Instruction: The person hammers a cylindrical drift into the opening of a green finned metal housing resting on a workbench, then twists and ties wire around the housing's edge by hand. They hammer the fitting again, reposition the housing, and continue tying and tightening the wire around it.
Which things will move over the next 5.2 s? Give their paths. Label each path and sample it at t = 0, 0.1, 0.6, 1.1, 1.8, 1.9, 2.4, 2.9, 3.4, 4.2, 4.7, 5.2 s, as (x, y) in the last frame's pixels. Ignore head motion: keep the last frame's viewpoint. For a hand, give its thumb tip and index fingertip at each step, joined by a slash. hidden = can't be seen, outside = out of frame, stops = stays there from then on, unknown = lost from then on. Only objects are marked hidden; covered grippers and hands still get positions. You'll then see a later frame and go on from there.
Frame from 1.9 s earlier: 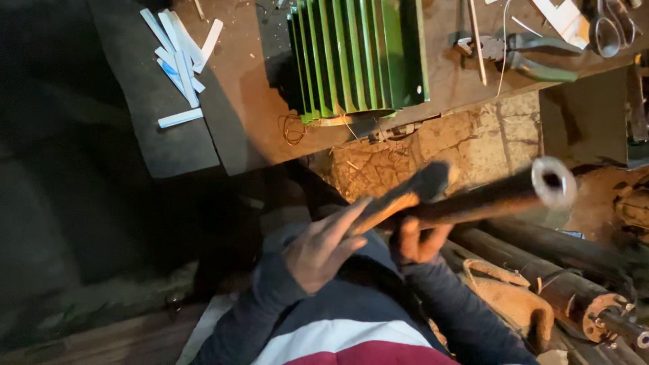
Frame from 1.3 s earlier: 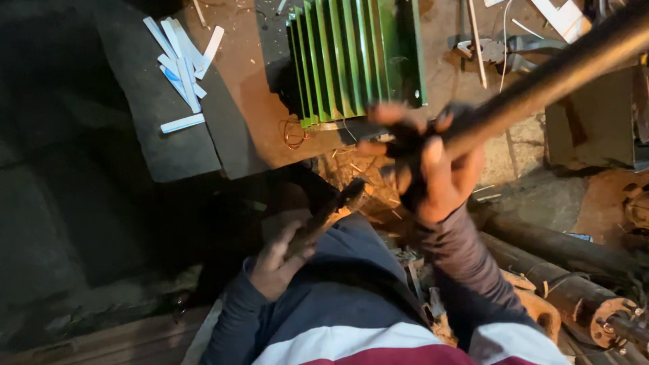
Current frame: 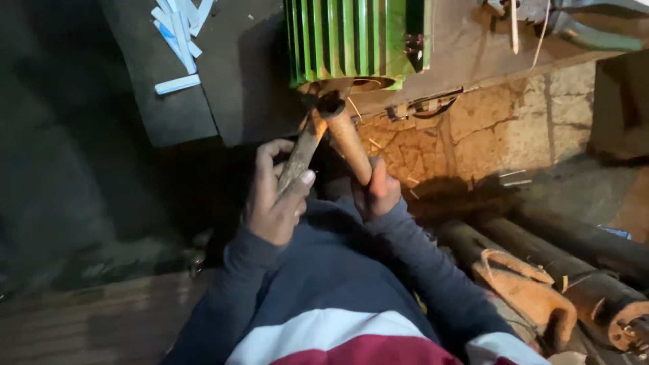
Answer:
wooden-handled hammer: (301, 154) (303, 149) (307, 163) (294, 138) (301, 135) (314, 134) (352, 139) (399, 117) (404, 110) (388, 131) (354, 126) (366, 126)
hollow cylindrical metal drift: (350, 145) (361, 149) (367, 154) (374, 157) (374, 154) (416, 155) (404, 140) (511, 169) (434, 162) (430, 168) (430, 159) (442, 159)
left hand: (312, 173)/(295, 147) (308, 174)/(291, 148) (303, 185)/(290, 156) (291, 172)/(274, 142) (288, 164)/(277, 140) (302, 164)/(294, 145) (337, 163)/(350, 160) (398, 148)/(404, 135) (401, 155)/(405, 144) (370, 137)/(374, 149) (354, 153)/(346, 140) (363, 155)/(365, 161)
right hand: (360, 171)/(376, 155) (363, 174)/(375, 162) (357, 176)/(366, 167) (355, 174)/(370, 171) (359, 169)/(369, 152) (384, 167)/(396, 157) (429, 183)/(440, 154) (505, 181)/(521, 160) (478, 200)/(482, 169) (465, 193)/(469, 172) (447, 183)/(455, 165) (469, 181)/(476, 160)

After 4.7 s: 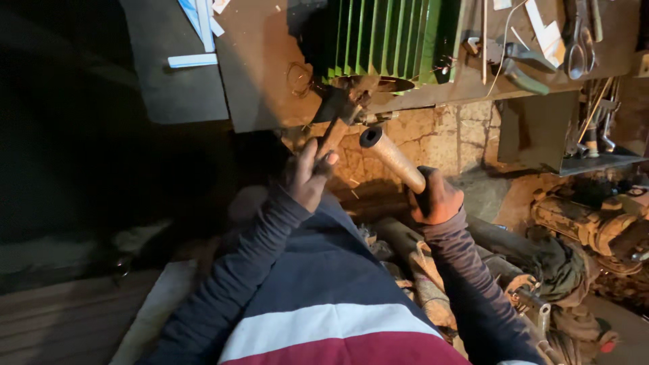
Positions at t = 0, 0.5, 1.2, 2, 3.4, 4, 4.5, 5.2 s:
wooden-handled hammer: (337, 128) (349, 129) (365, 123) (328, 128) (336, 147) (312, 122) (309, 121) (430, 130)
hollow cylindrical metal drift: (398, 164) (414, 166) (415, 117) (453, 139) (396, 155) (431, 168) (370, 140) (488, 126)
left hand: (337, 154)/(326, 141) (346, 157)/(344, 162) (360, 158)/(361, 162) (326, 156)/(318, 147) (325, 173)/(328, 177) (307, 151)/(297, 136) (304, 153)/(294, 131) (368, 193)/(380, 156)
right hand: (411, 186)/(420, 171) (435, 185)/(444, 168) (467, 151)/(467, 133) (415, 148)/(425, 152) (423, 199)/(427, 180) (392, 152)/(401, 161) (350, 150)/(357, 147) (420, 142)/(429, 135)

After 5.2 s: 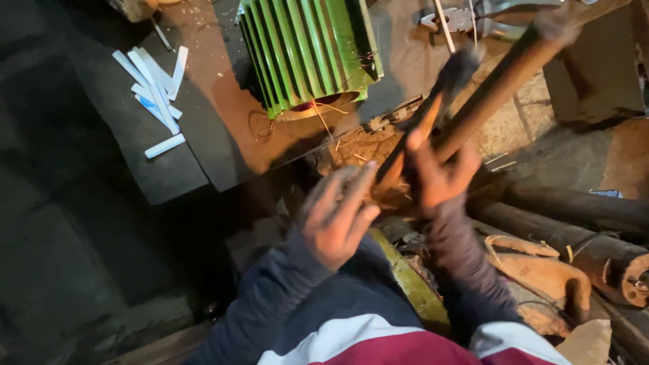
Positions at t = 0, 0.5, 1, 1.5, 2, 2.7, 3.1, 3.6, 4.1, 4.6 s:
wooden-handled hammer: (424, 120) (420, 83) (415, 43) outside stops
hollow cylindrical metal drift: (494, 91) (485, 35) outside outside stops
green finned metal housing: (309, 51) (309, 51) (310, 47) (314, 27) (318, 21) (313, 31) (305, 53) stops
thin wire-like strip: (323, 122) (323, 122) (323, 122) (323, 122) (323, 122) (323, 122) (319, 130) (316, 138) (309, 129) (311, 103)
left hand: (367, 208)/(363, 168) (266, 172)/(250, 143) (306, 108)/(243, 56) (294, 104)/(255, 40) (304, 100)/(253, 30) (302, 110)/(247, 46) (319, 136)/(316, 115) (304, 109)/(306, 89) (300, 98)/(298, 79) (287, 117)/(281, 100)

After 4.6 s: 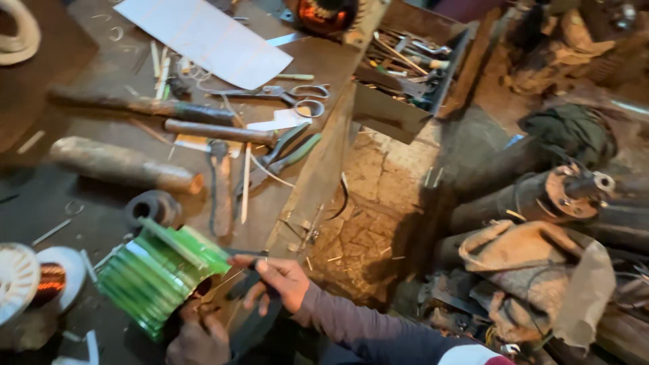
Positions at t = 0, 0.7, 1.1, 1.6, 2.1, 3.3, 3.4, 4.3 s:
thin wire-like strip: (225, 281) (228, 295) (230, 304) (232, 317) (226, 312) (226, 310) (228, 310) (248, 310)
left hand: (213, 306)/(202, 297) (227, 312)/(220, 309) (251, 321)/(250, 325) (222, 314)/(223, 308) (231, 324)/(233, 313) (218, 310)/(215, 304) (218, 310)/(214, 305) (257, 345)/(252, 331)
right hand: (262, 265)/(236, 262) (252, 322)/(249, 319) (257, 314)/(257, 308) (240, 309)/(248, 329) (277, 276)/(264, 296) (229, 309)/(235, 320) (233, 306)/(239, 324) (265, 299)/(275, 302)

